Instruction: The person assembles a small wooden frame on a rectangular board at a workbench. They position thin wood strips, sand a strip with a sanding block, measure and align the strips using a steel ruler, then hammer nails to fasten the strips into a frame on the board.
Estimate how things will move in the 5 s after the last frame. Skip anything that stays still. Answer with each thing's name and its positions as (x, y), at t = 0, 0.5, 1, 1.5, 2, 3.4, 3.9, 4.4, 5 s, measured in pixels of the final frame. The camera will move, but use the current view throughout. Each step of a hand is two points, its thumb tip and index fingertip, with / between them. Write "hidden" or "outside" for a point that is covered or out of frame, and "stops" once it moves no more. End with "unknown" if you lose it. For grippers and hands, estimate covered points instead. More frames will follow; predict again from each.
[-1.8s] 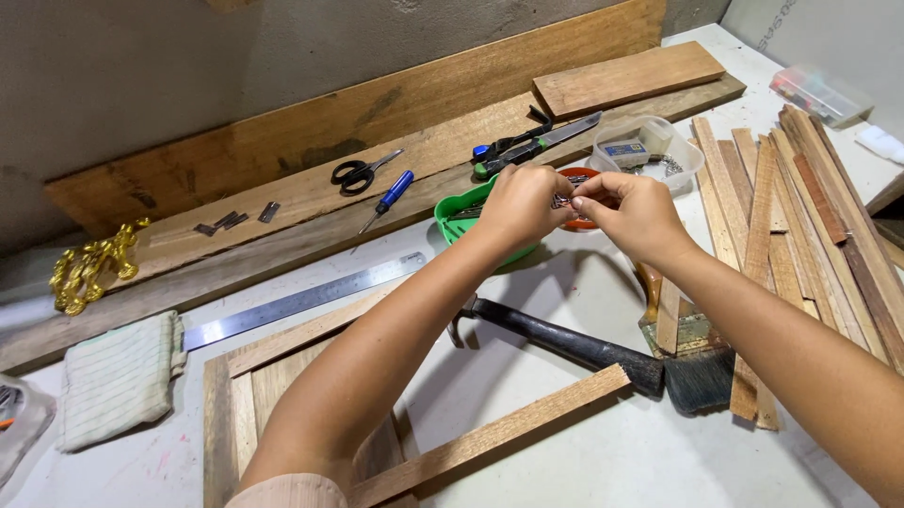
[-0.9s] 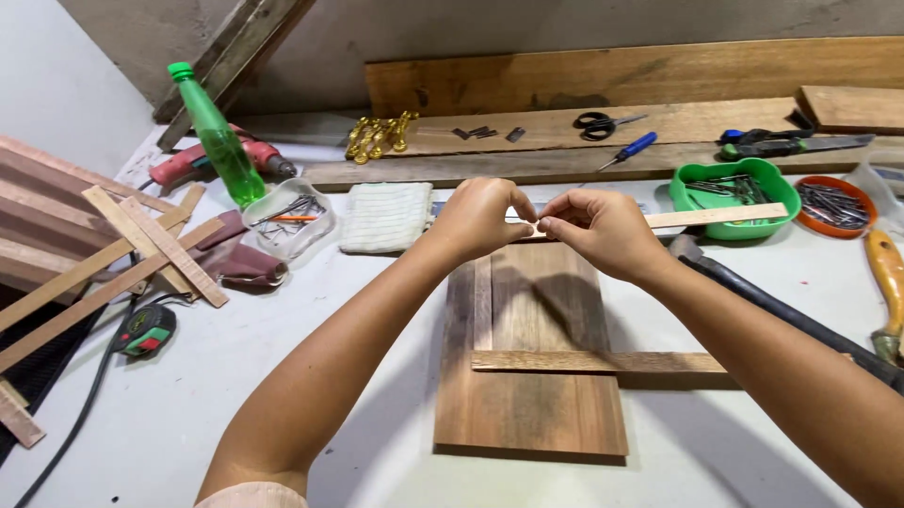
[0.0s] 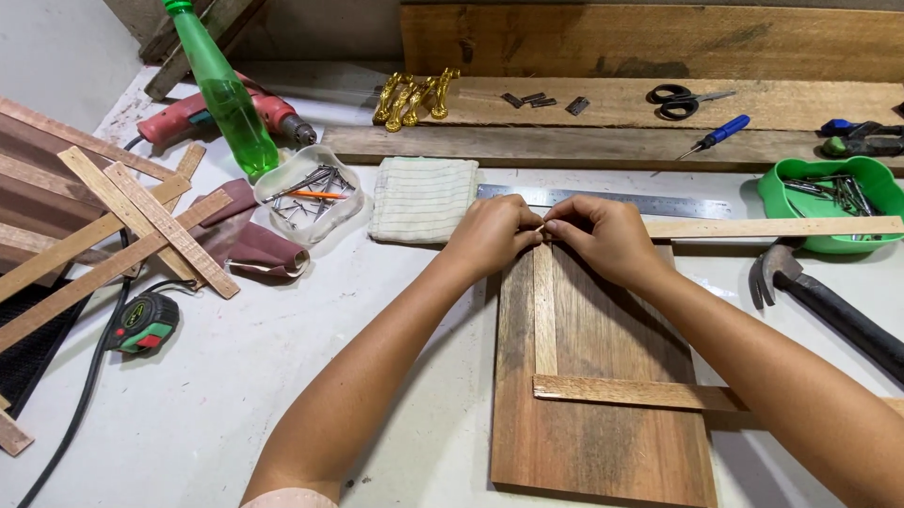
claw hammer with black handle: (833, 310) (833, 310) (833, 310) (833, 310) (833, 310) (794, 315) (765, 305) (784, 309) (705, 241)
long pale wood strip: (720, 229) (716, 232) (724, 238) (723, 240) (726, 241) (682, 250) (696, 246) (700, 247) (730, 262)
left hand: (541, 239)/(542, 225) (542, 239)/(541, 229) (540, 242)/(543, 226) (543, 243)/(538, 230) (543, 243)/(540, 228) (776, 286)/(812, 271) (749, 251)/(789, 243) (753, 255)/(785, 242) (551, 211)/(559, 187)
right hand: (549, 227)/(549, 220) (549, 228)/(549, 220) (546, 237)/(551, 227) (545, 236)/(547, 227) (545, 236)/(549, 225) (812, 331)/(826, 306) (794, 337)/(811, 295) (808, 339)/(827, 297) (680, 245)/(673, 205)

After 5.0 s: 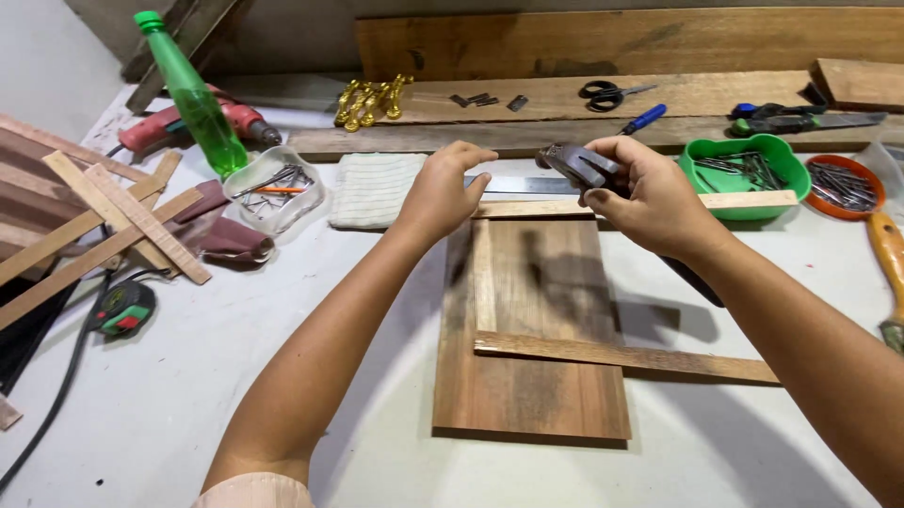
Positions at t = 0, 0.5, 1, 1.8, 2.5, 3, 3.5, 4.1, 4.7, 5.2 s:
claw hammer with black handle: (624, 198) (522, 180) (514, 183) (513, 168) (538, 203) (541, 204) (537, 207) (535, 185) (515, 175) (510, 169)
left hand: (487, 176)/(494, 156) (476, 207)/(475, 191) (487, 213)/(478, 204) (494, 217)/(492, 201) (497, 219)/(483, 201) stops
right hand: (587, 193)/(581, 160) (507, 192)/(502, 166) (495, 195)/(503, 177) (498, 179)/(498, 162) (488, 192)/(502, 188) (494, 194)/(507, 189) (498, 202)/(504, 189) (512, 189)/(523, 181) (488, 178)/(499, 162) (488, 173)/(494, 158)

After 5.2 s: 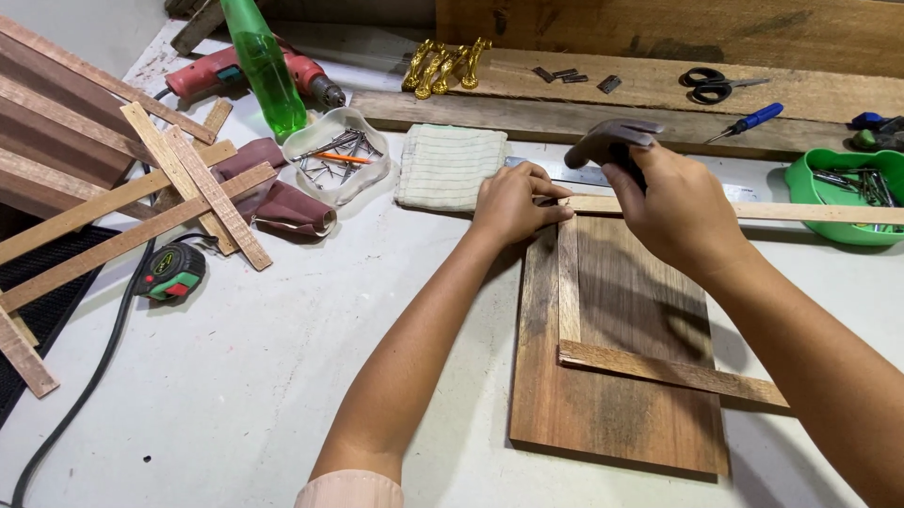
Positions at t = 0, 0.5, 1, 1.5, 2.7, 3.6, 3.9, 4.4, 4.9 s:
claw hammer with black handle: (629, 167) (634, 168) (658, 218) (645, 178) (686, 246) (654, 272) stops
long pale wood strip: (742, 210) (747, 209) (750, 210) (750, 212) (740, 211) (740, 214) (742, 226) (738, 230) (730, 243)
short wood strip: (568, 281) (568, 281) (568, 281) (568, 281) (563, 290) (510, 284) (510, 276) (509, 275) (517, 275)
left hand: (575, 221)/(566, 200) (578, 220)/(569, 199) (578, 222)/(568, 200) (576, 222)/(567, 203) (565, 218)/(557, 202) (564, 228)/(552, 201) (560, 216)/(548, 202) (554, 212)/(550, 206) (557, 224)/(530, 208)
right hand: (608, 170)/(613, 152) (615, 168)/(619, 155) (600, 204)/(611, 192) (630, 186)/(639, 176) (620, 259)/(586, 221) (586, 210)/(582, 200) (573, 212)/(569, 197) (571, 212)/(566, 204) (559, 216)/(552, 195)

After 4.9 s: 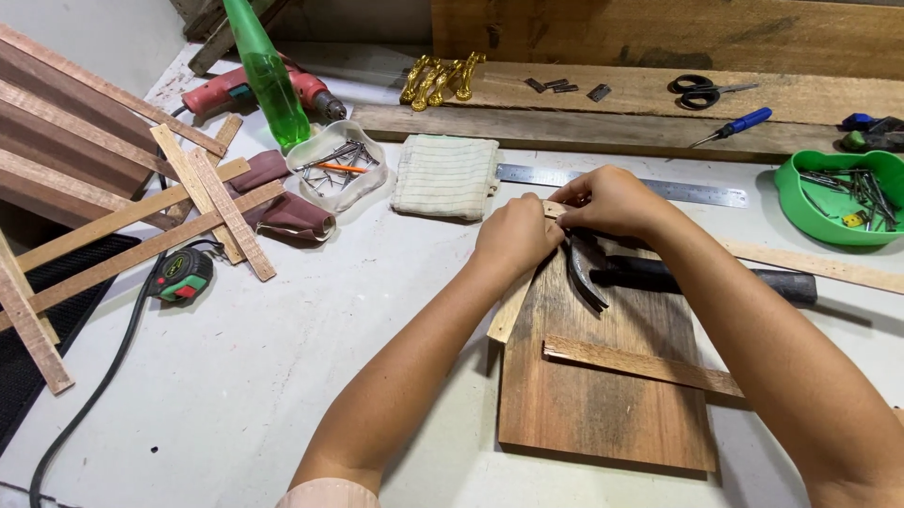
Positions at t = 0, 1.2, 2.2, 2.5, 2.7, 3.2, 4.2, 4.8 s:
claw hammer with black handle: (657, 277) (657, 277) (657, 277) (657, 277) (657, 277) (657, 277) (644, 272) (570, 206)
long pale wood strip: (734, 248) (735, 242) (708, 213) (702, 213) (698, 215) (688, 225) (694, 229) (699, 236)
short wood strip: (520, 282) (524, 256) (522, 284) (522, 286) (513, 287) (514, 289) (520, 288) (524, 292)
left hand: (560, 232)/(533, 216) (555, 203)/(559, 203) (520, 196)/(522, 196) (515, 200)/(518, 198) (509, 202)/(513, 201) (511, 210)/(512, 208) (513, 212)/(515, 208) (517, 212)/(521, 206)
right hand: (562, 224)/(555, 203) (564, 217)/(560, 198) (533, 197)/(523, 174) (521, 204)/(510, 192) (518, 207)/(507, 196) (522, 212)/(517, 200) (613, 280)/(606, 255) (562, 215)/(556, 195)

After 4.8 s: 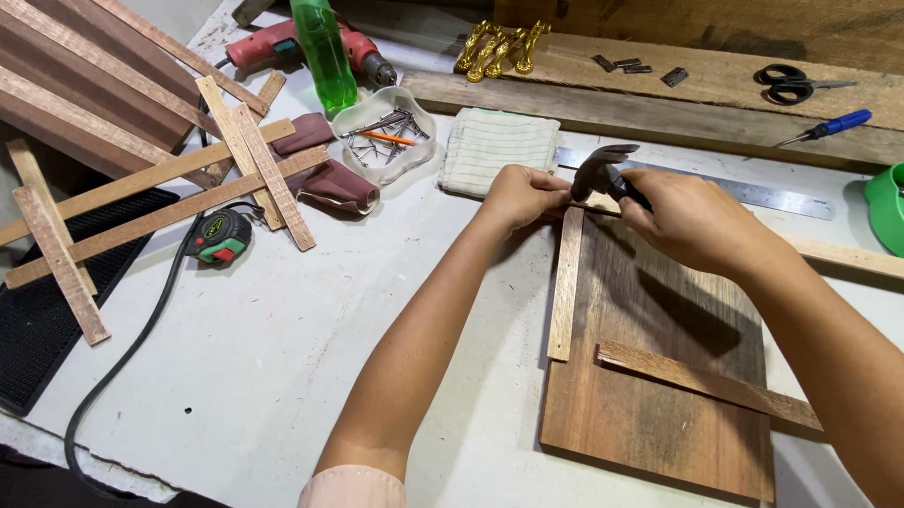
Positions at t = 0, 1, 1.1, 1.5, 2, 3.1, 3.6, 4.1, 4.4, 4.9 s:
claw hammer with black handle: (633, 195) (666, 194) (670, 200) (699, 209) (786, 279) outside outside stops
long pale wood strip: (770, 240) (782, 247) (760, 245) (772, 248) (795, 240) stops
short wood strip: (566, 282) (563, 284) (564, 284) (571, 277) (597, 276) (597, 276) (597, 276) (597, 278) (601, 263) (604, 242)
long brown wood strip: (770, 402) (770, 402) (770, 402) (770, 402) (770, 402) (770, 402) (796, 393) (804, 350) (815, 341) (809, 315)
left hand: (568, 195)/(572, 190) (581, 199)/(580, 190) (582, 196)/(583, 191) (586, 189)/(584, 185) (777, 278)/(767, 221) outside (722, 340)/(711, 312) (592, 310)/(586, 265) (601, 296)/(602, 243) (599, 274)/(605, 239)
right hand: (627, 205)/(620, 182) (655, 209)/(658, 193) (660, 214)/(663, 184) (698, 229)/(706, 219) (785, 301)/(797, 258) outside (728, 392)/(721, 339) (642, 381)/(625, 342) (641, 369)/(622, 334) (635, 334)/(624, 300)

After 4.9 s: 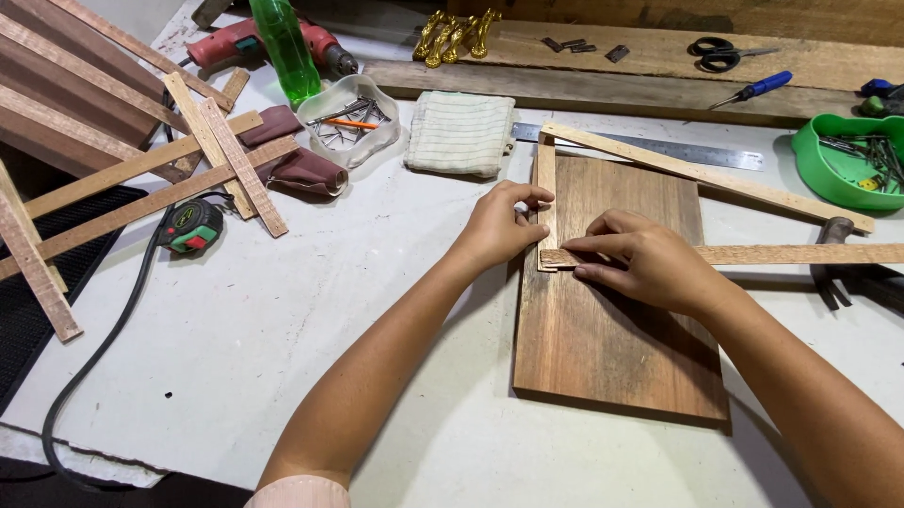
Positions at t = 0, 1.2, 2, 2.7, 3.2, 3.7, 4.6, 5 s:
long pale wood strip: (703, 175) (700, 180) (682, 143) (683, 154) (692, 134) stops
short wood strip: (547, 200) (541, 216) (535, 224) (528, 225) (535, 196) (535, 191) stops
long brown wood strip: (732, 255) (673, 270) (673, 270) (673, 270) (702, 256) (709, 256) (707, 269) (730, 269)
left hand: (545, 231)/(549, 199) (539, 142)/(540, 146) (534, 164)/(533, 156) (526, 151)/(514, 153) (531, 240)/(560, 225) (541, 241)/(552, 230) (541, 267)/(554, 238) (546, 263)/(555, 236)
right hand: (577, 277)/(566, 249) (540, 138)/(540, 141) (541, 149)/(534, 144) (537, 154)/(529, 137) (562, 276)/(546, 247) (565, 263)/(553, 242) (559, 268)/(548, 245) (587, 271)/(574, 235)

